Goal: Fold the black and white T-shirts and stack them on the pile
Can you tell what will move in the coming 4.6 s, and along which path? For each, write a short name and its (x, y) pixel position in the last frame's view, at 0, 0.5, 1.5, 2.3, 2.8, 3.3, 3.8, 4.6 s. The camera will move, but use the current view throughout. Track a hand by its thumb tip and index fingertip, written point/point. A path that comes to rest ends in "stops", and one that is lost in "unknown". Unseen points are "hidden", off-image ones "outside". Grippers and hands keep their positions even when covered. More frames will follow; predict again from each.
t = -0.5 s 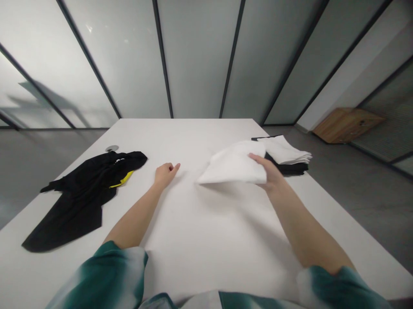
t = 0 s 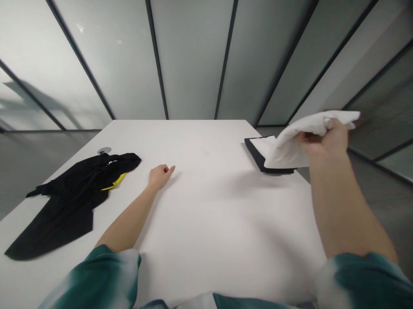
folded white T-shirt: (300, 137) (290, 142) (275, 149) stops
black T-shirt with white and yellow print: (74, 195) (74, 195) (74, 195) (75, 192) (151, 171) (186, 168) (193, 182) (189, 181)
left hand: (173, 167)/(168, 175) (173, 167)/(168, 175) (170, 169)/(168, 174) (136, 167)/(124, 163) (184, 175)/(187, 167) (185, 177)/(182, 169) (191, 176)/(192, 170) (170, 169)/(168, 165)

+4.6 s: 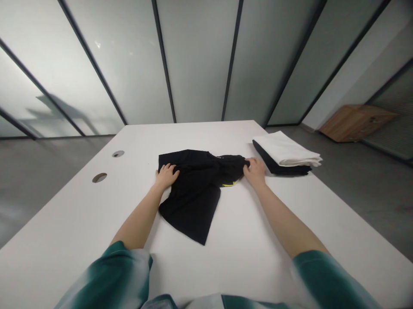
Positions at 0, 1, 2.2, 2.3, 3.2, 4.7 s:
black T-shirt with white and yellow print: (197, 182) (200, 187) (197, 177) (197, 178) (206, 172) (207, 184)
left hand: (178, 171)/(176, 166) (175, 161)/(174, 160) (186, 154)/(179, 142) (186, 164)/(178, 154) (194, 191)/(193, 171) (195, 176)/(189, 169)
right hand: (244, 166)/(242, 161) (239, 160)/(234, 154) (219, 151)/(217, 144) (215, 166)/(215, 162) (230, 180)/(225, 172) (225, 174)/(228, 173)

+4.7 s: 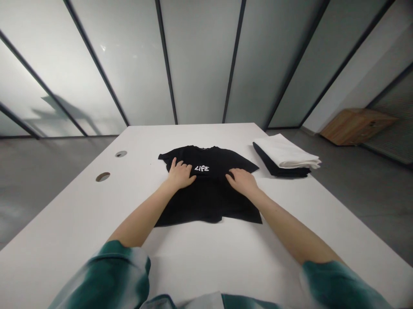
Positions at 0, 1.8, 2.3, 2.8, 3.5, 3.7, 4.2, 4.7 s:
left hand: (196, 176)/(190, 170) (204, 178)/(199, 168) unknown
right hand: (226, 175)/(229, 174) (245, 158)/(247, 150) (245, 157)/(245, 157) unknown

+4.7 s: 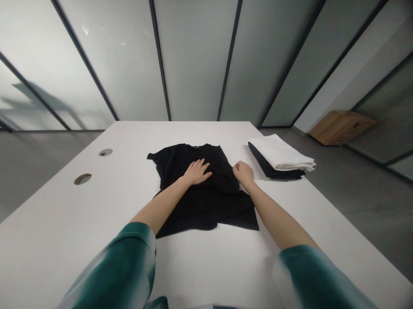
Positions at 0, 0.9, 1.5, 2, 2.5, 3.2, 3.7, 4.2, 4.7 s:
left hand: (211, 173)/(208, 164) (162, 166)/(159, 158) (150, 163)/(148, 161) (155, 168)/(158, 160) (160, 164)/(151, 158) (180, 156)/(177, 155) (179, 157)/(170, 147) (174, 172)/(173, 165) (158, 156)/(157, 152)
right hand: (235, 168)/(234, 168) (236, 168)/(233, 168) (236, 168)/(233, 168) (228, 174)/(223, 167) (229, 170)/(228, 167) (218, 152)/(217, 154) (216, 160)/(218, 151) (220, 182)/(220, 172) (224, 180)/(222, 174)

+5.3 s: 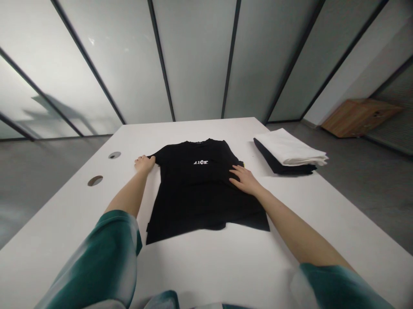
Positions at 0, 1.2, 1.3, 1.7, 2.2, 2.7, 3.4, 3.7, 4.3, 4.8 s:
left hand: (154, 158)/(147, 158) (147, 146)/(146, 148) (149, 143)/(147, 143) (153, 144)/(154, 143) (169, 139)/(170, 139) (181, 166)/(182, 163) (182, 150)/(182, 145) (172, 143)/(169, 141) (183, 160)/(179, 154) (172, 163)/(172, 159)

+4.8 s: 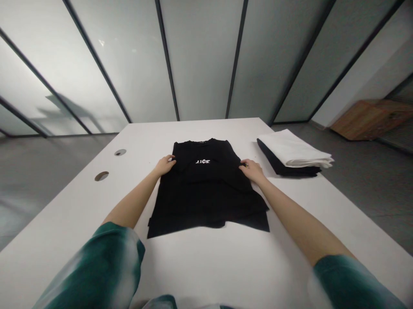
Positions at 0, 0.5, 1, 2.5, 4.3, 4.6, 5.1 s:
black T-shirt with white and yellow print: (206, 182) (206, 184) (207, 173) (203, 171) stops
left hand: (174, 161)/(174, 157) (178, 143)/(178, 148) (179, 161)/(172, 155) (135, 151)/(154, 153) unknown
right hand: (240, 166)/(239, 163) (226, 145)/(227, 148) (233, 160)/(236, 152) (275, 148)/(267, 150) (234, 153)/(235, 145) (242, 169)/(247, 172) (250, 173)/(253, 174)

